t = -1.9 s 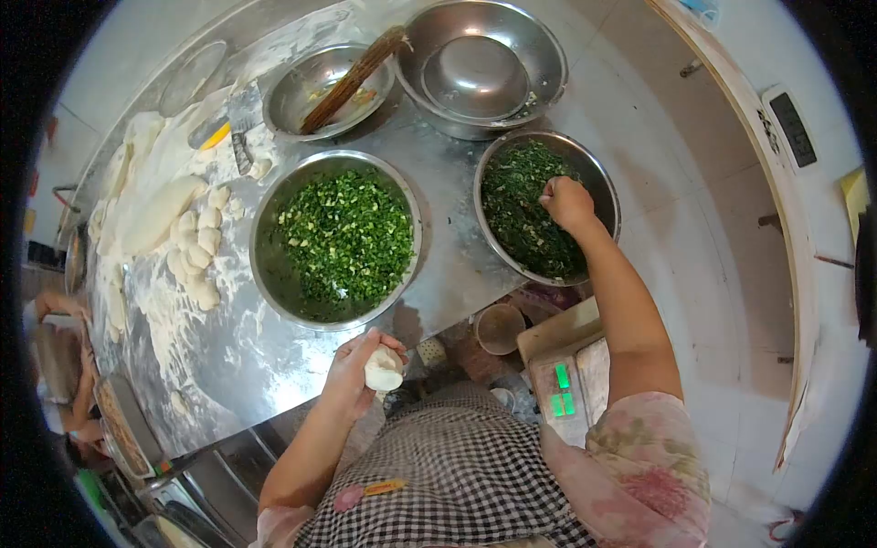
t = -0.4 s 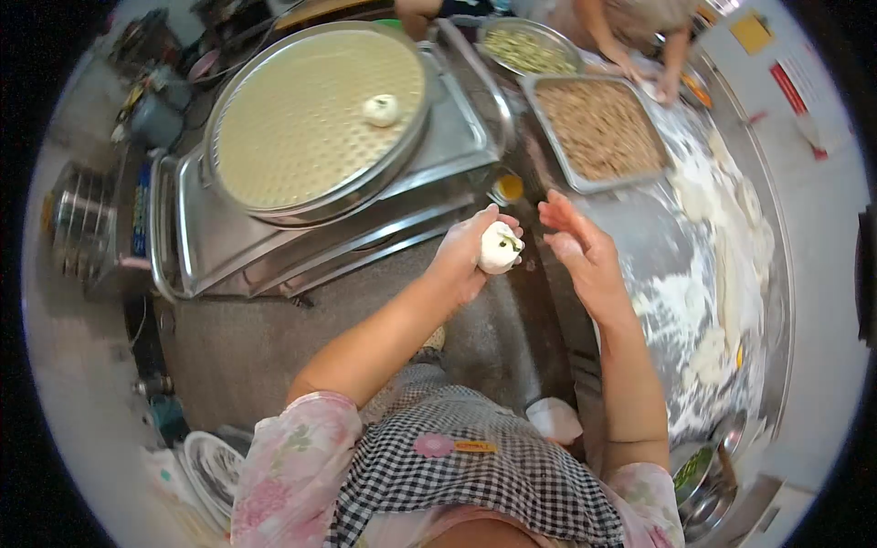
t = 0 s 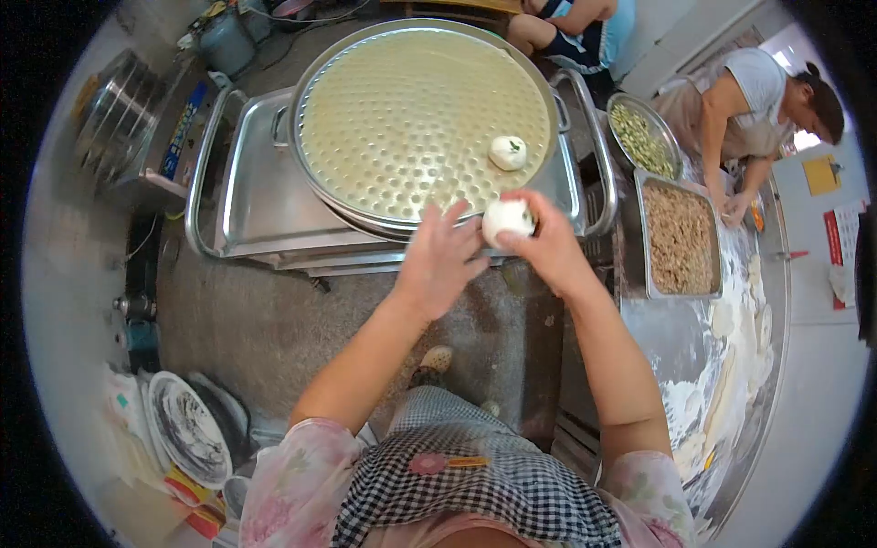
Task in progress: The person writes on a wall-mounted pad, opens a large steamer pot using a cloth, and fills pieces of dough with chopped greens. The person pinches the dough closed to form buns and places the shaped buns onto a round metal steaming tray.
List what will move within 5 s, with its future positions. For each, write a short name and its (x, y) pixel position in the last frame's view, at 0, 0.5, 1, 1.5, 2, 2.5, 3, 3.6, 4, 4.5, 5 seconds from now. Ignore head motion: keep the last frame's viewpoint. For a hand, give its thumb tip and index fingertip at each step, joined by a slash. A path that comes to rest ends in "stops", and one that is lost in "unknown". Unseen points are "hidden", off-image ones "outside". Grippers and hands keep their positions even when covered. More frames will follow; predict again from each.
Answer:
pleated white bun: (507, 222) (501, 209) (495, 197) stops
dough piece made into a greens bun: hidden hidden hidden (678, 464) (641, 462) (650, 468) (660, 474) (641, 460) hidden hidden hidden
small dough scrap: (651, 402) (651, 402) (651, 402) (651, 402) (651, 402) (651, 402) (645, 451) (643, 431) (672, 387) stops
left hand: (431, 208)/(470, 208) (428, 188)/(473, 175) (672, 375)/(668, 375) (675, 469)/(680, 463) (643, 470)/(651, 465) (643, 473)/(655, 457) (655, 468)/(666, 448) (666, 452)/(672, 438) (652, 466)/(664, 455) (627, 481)/(647, 465) (625, 476)/(643, 464)
right hand: (501, 238)/(503, 201) (510, 220)/(508, 211) (613, 470)/(610, 473) outside outside/(543, 547) outside/(562, 546) (650, 491)/(656, 482) (640, 478)/(644, 475) (644, 486)/(651, 481) (580, 537)/(581, 532) (599, 527)/(596, 525)

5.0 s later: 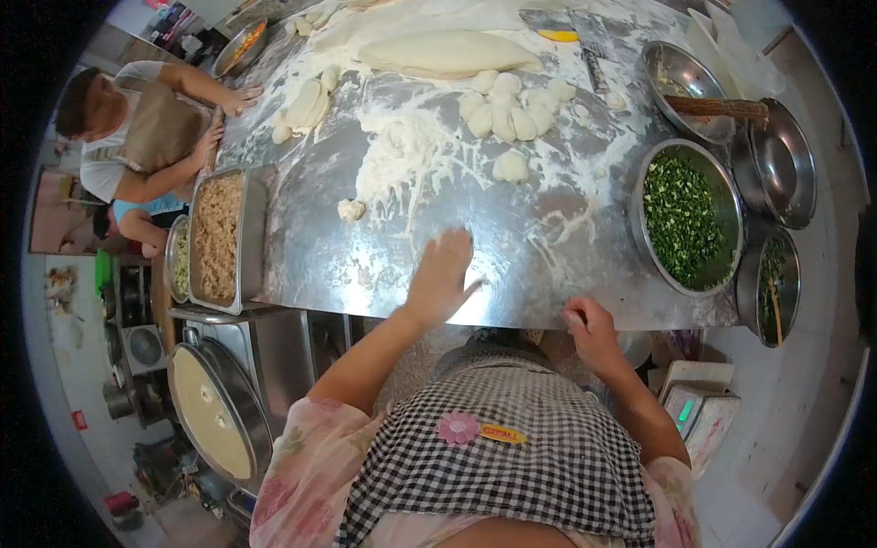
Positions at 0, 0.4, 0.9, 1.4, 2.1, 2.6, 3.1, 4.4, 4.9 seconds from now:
dough piece made into a greens bun: hidden (455, 255) (586, 271) (748, 275) (786, 256) (783, 258) (769, 268) (775, 266) (792, 259)
flat wooden filling spatula: (776, 312) (776, 312) (776, 312) (781, 308) (781, 286) (794, 309) (783, 298) (780, 290) (790, 282)
left hand: (478, 273)/(469, 235) (445, 249)/(432, 249) (605, 276)/(605, 272) (759, 283)/(758, 277) (794, 270)/(792, 259) (785, 280)/(787, 267) (766, 272)/(771, 256) (771, 271)/(783, 255) (787, 272)/(800, 255)
right hand: (569, 317)/(569, 314) (512, 301)/(515, 291) (677, 276)/(677, 265) (789, 334)/(789, 326) (783, 307)/(781, 297) (799, 330)/(799, 321) (792, 316)/(791, 310) (792, 314)/(790, 305) (799, 321)/(803, 302)

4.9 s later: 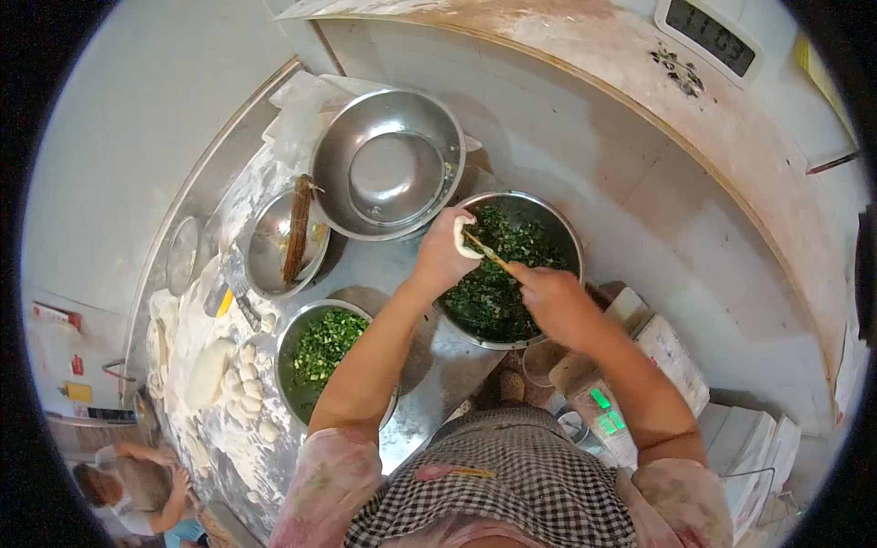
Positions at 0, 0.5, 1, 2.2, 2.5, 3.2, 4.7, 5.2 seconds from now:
dough piece made into a greens bun: (466, 237) (457, 257) (453, 274) (430, 293) (346, 406) outside outside outside
flat wooden filling spatula: (493, 256) (521, 240) (495, 245) (554, 273) stops
left hand: (479, 253)/(468, 219) (478, 270)/(461, 233) (478, 314)/(474, 252) (452, 309)/(424, 266) (367, 422)/(341, 383) outside outside outside
right hand: (532, 290)/(514, 266) (529, 287)/(526, 266) (533, 287)/(513, 256) (462, 311)/(454, 278) (368, 394)/(360, 380) outside outside outside

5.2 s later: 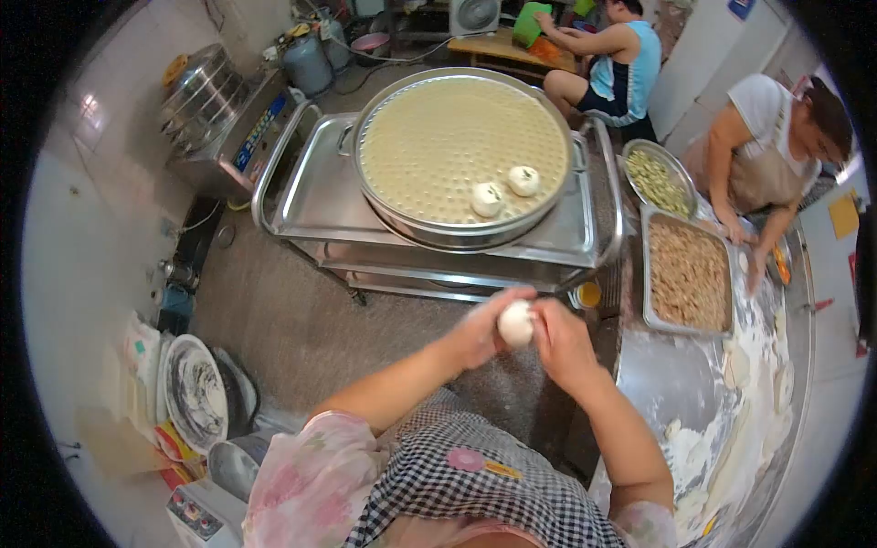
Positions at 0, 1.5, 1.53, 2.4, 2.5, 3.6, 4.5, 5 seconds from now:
dough piece made into a greens bun: (517, 323) hidden hidden hidden hidden hidden (442, 200) (442, 200)
pinch of chopped greens: hidden hidden hidden hidden outside hidden (622, 379) (594, 277)
left hand: (511, 294)/(529, 296) (566, 545)/(564, 543) outside outside outside outside (608, 381)/(606, 377) (468, 239)/(462, 235)
right hand: (536, 321)/(536, 310) outside outside outside outside outside (635, 388)/(636, 386) (602, 281)/(602, 280)

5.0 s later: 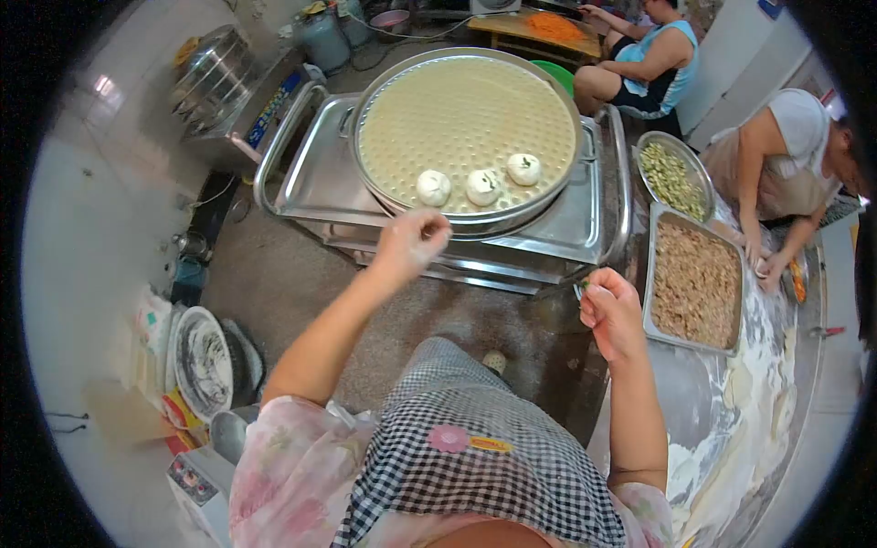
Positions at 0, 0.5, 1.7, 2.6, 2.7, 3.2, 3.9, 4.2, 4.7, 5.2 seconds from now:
small dough scrap: (660, 443) (660, 443) (660, 443) (660, 443) (660, 443) (660, 443) (654, 448) (617, 513) (586, 518) (668, 437)
round dough piece: hidden hidden hidden (619, 525) (622, 526) (616, 519) (610, 510) stops
left hand: (450, 233)/(445, 228) (436, 178)/(440, 168) (600, 461)/(612, 457) (611, 521)/(622, 526) (609, 530)/(625, 531) (591, 529)/(616, 525) (653, 464)/(663, 458) (615, 526)/(638, 515) (597, 535)/(593, 534) (669, 504)/(687, 498)
right hand: (590, 289)/(591, 287) (618, 342)/(619, 344) outside outside outside outside outside (624, 529)/(630, 527) (603, 540)/(603, 540) (613, 518)/(621, 518)

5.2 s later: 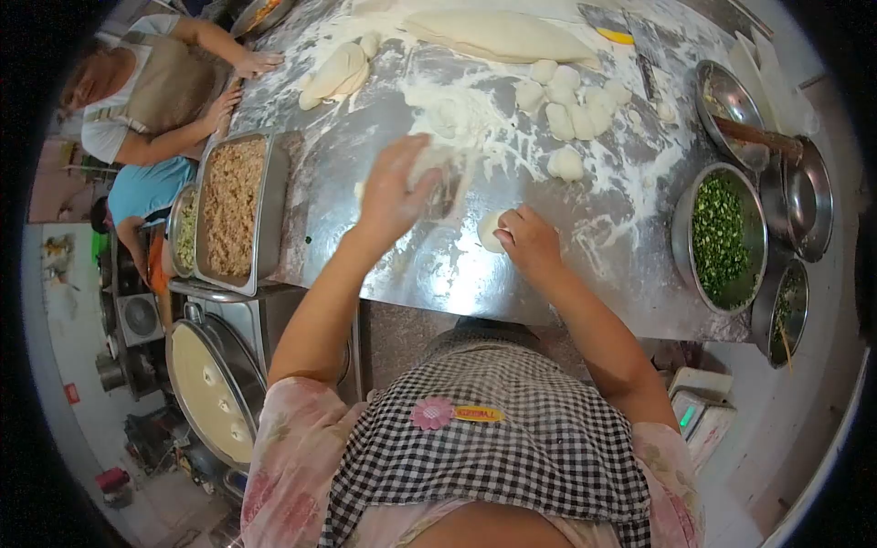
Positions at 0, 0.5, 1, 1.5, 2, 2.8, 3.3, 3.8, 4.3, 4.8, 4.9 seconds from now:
round dough piece: (492, 232) (499, 235) (507, 238) (552, 285) (658, 320) (661, 291) (563, 289) (616, 269) (721, 208) (702, 211) (699, 205)
flat wooden filling spatula: (785, 342) (785, 342) (785, 342) (785, 342) (780, 338) (766, 325) (742, 282) (701, 252) (740, 240) (735, 249) (754, 237)
left hand: (435, 174)/(425, 139) (554, 234)/(555, 190) (513, 241)/(500, 235) (581, 306)/(598, 285) (674, 358)/(672, 325) (691, 314)/(683, 300) (604, 303)/(593, 283) (651, 289)/(641, 256) (743, 232)/(736, 211) (711, 226)/(709, 200) (710, 223)/(706, 198)
right hand: (504, 232)/(508, 215) (593, 289)/(597, 281) (558, 274)/(567, 256) (698, 281)/(699, 268) (753, 298)/(756, 285) (775, 361)/(776, 349) (761, 287)/(760, 285) (724, 277)/(721, 269) (749, 264)/(745, 256) (745, 270)/(738, 260) (755, 263)/(748, 250)

